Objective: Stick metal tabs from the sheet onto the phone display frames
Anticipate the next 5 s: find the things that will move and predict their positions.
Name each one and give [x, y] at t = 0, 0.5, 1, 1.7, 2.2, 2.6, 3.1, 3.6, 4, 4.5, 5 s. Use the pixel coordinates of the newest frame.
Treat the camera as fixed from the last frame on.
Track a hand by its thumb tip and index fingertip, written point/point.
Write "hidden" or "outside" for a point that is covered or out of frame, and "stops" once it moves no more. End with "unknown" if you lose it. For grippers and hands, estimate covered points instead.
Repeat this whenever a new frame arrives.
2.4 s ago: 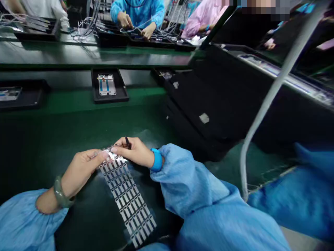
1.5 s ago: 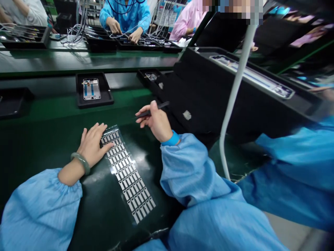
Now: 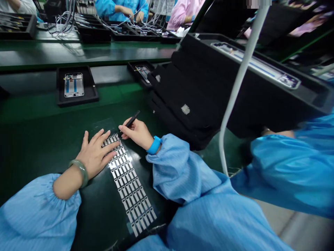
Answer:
black tweezers: [130, 122] [131, 123] [130, 122] [156, 103] [135, 118] [110, 141] [101, 152] [92, 140] [93, 140] [92, 140] [92, 134]
black tray with phone display frame: [76, 85] [76, 85] [76, 85] [63, 85] [83, 135] [108, 185] [105, 196] stops
small metal tab: hidden hidden [118, 134] [132, 105] [110, 130] [86, 161] [83, 174] [76, 158] [78, 158] stops
left hand: [115, 152]/[119, 144] [117, 154]/[120, 144] [117, 154]/[121, 144] [60, 101]/[67, 102] [85, 170]/[89, 171] [110, 229]/[115, 219] [84, 175]/[85, 186] [76, 179]/[74, 166] [75, 179]/[74, 165] [74, 176]/[81, 159] [76, 176]/[81, 159]
right hand: [119, 127]/[123, 126] [119, 127]/[123, 127] [119, 126]/[122, 125] [146, 100]/[145, 101] [121, 120]/[122, 119] [97, 146]/[102, 144] [84, 168]/[91, 159] [76, 150]/[85, 145] [78, 150]/[85, 145] [77, 152]/[84, 147] [76, 142]/[82, 138]

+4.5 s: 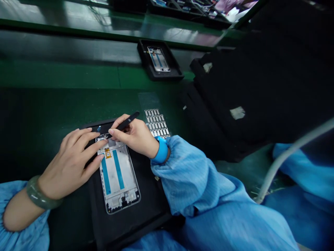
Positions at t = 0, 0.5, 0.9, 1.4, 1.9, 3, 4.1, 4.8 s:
black tweezers: [123, 124] [125, 117] [122, 122] [120, 124] [121, 122] stops
right hand: [108, 133]/[113, 130] [109, 122]/[112, 119] [110, 128]/[111, 125] [109, 129]/[109, 127] [108, 128]/[111, 125] [107, 129]/[108, 127] [109, 126]/[111, 124] [108, 127]/[111, 125]

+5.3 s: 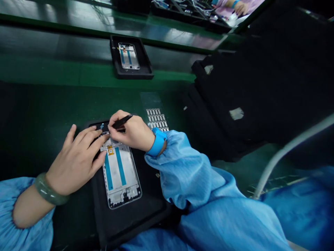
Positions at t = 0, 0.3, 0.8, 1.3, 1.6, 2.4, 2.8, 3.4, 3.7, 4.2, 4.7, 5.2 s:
black tweezers: [121, 123] [121, 122] [191, 88] [201, 108] [195, 108] [188, 108] [189, 105] [181, 103] [179, 104] [190, 101] [160, 109] [127, 121]
black tray with phone display frame: [127, 178] [127, 178] [132, 173] [75, 70] [69, 60] [56, 56] stops
black tray with phone display frame: [130, 56] [130, 56] [130, 56] [130, 56] [130, 56] [125, 51] [123, 85] [126, 174] stops
small metal tab: hidden hidden hidden hidden hidden hidden hidden hidden [162, 112] [166, 106] [132, 125] [107, 136]
left hand: [104, 152]/[108, 136] [104, 150]/[109, 136] [163, 152]/[145, 141] [101, 83]/[95, 75] [96, 78]/[91, 70] [118, 76]/[113, 73] [110, 117]/[103, 114] [164, 150]/[163, 128] [161, 138]/[161, 122] [164, 129]/[162, 117] [125, 135]/[118, 136] [100, 160]/[101, 145]
right hand: [111, 127]/[111, 127] [110, 127]/[111, 126] [175, 82]/[174, 86] [185, 104]/[186, 105] [180, 106]/[181, 106] [174, 107]/[174, 108] [178, 101]/[177, 104] [169, 102]/[172, 105] [168, 102]/[171, 104] [183, 96]/[180, 101] [146, 111]/[144, 113] [110, 128]/[116, 125]

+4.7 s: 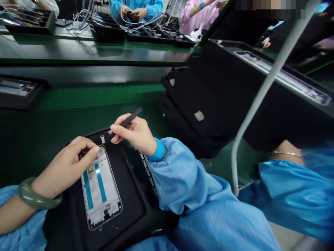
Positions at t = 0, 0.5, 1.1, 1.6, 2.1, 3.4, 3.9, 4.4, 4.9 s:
black tweezers: [125, 123] [104, 136] [103, 137] [107, 129] [98, 136] stops
small metal tab: [103, 139] [87, 152] stops
left hand: [100, 150]/[97, 151] [82, 176]/[83, 162] [83, 173]/[86, 159] [84, 171]/[91, 155] stops
right hand: [109, 127]/[114, 127] [86, 144]/[94, 141] [87, 145]/[94, 143] [91, 133]/[97, 132] [87, 142]/[89, 140] [87, 143]/[87, 141] [85, 144]/[88, 141] [84, 144]/[87, 142] [87, 143]/[89, 142]

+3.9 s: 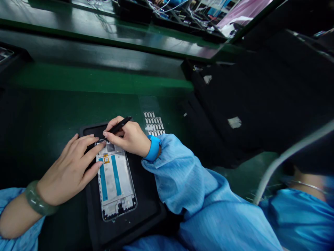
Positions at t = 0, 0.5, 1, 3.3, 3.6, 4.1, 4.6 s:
black tweezers: [118, 128] [115, 129] [117, 129] hidden hidden hidden [179, 104]
black tray with phone display frame: [191, 69] [191, 69] [191, 69] hidden [171, 66] [126, 136] [117, 175]

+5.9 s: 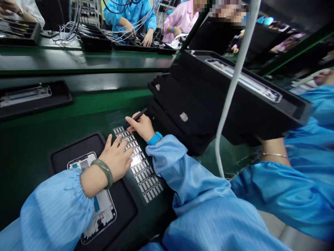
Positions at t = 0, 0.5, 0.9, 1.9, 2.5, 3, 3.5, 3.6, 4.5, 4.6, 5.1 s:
clear sheet of metal tabs: [138, 163] [138, 163] [138, 163] [136, 163] [136, 163] [135, 158] [121, 136] stops
black tweezers: [137, 118] [136, 118] [135, 118] [136, 122] [136, 121] [138, 119] [127, 124] [121, 128] [95, 133] [94, 135] [93, 139]
small metal tab: hidden hidden hidden hidden hidden [125, 124] [101, 136] [98, 145] [77, 153] [76, 155] [77, 156]
left hand: [131, 158]/[133, 148] [131, 159]/[132, 149] [130, 159]/[131, 151] [122, 134]/[121, 136] [122, 133]/[121, 136] [123, 134]/[122, 115] [107, 138]/[106, 143] [103, 143]/[100, 149] [81, 176]/[78, 162] [81, 178]/[78, 165] [82, 179]/[78, 165]
right hand: [125, 117]/[131, 120] [125, 117]/[131, 120] [125, 118]/[131, 120] [128, 117]/[133, 120] [127, 118]/[131, 119] [135, 112]/[136, 113] [113, 122]/[115, 121] [106, 127]/[109, 125] [79, 136]/[86, 136] [77, 140]/[83, 138] [77, 145]/[81, 140]

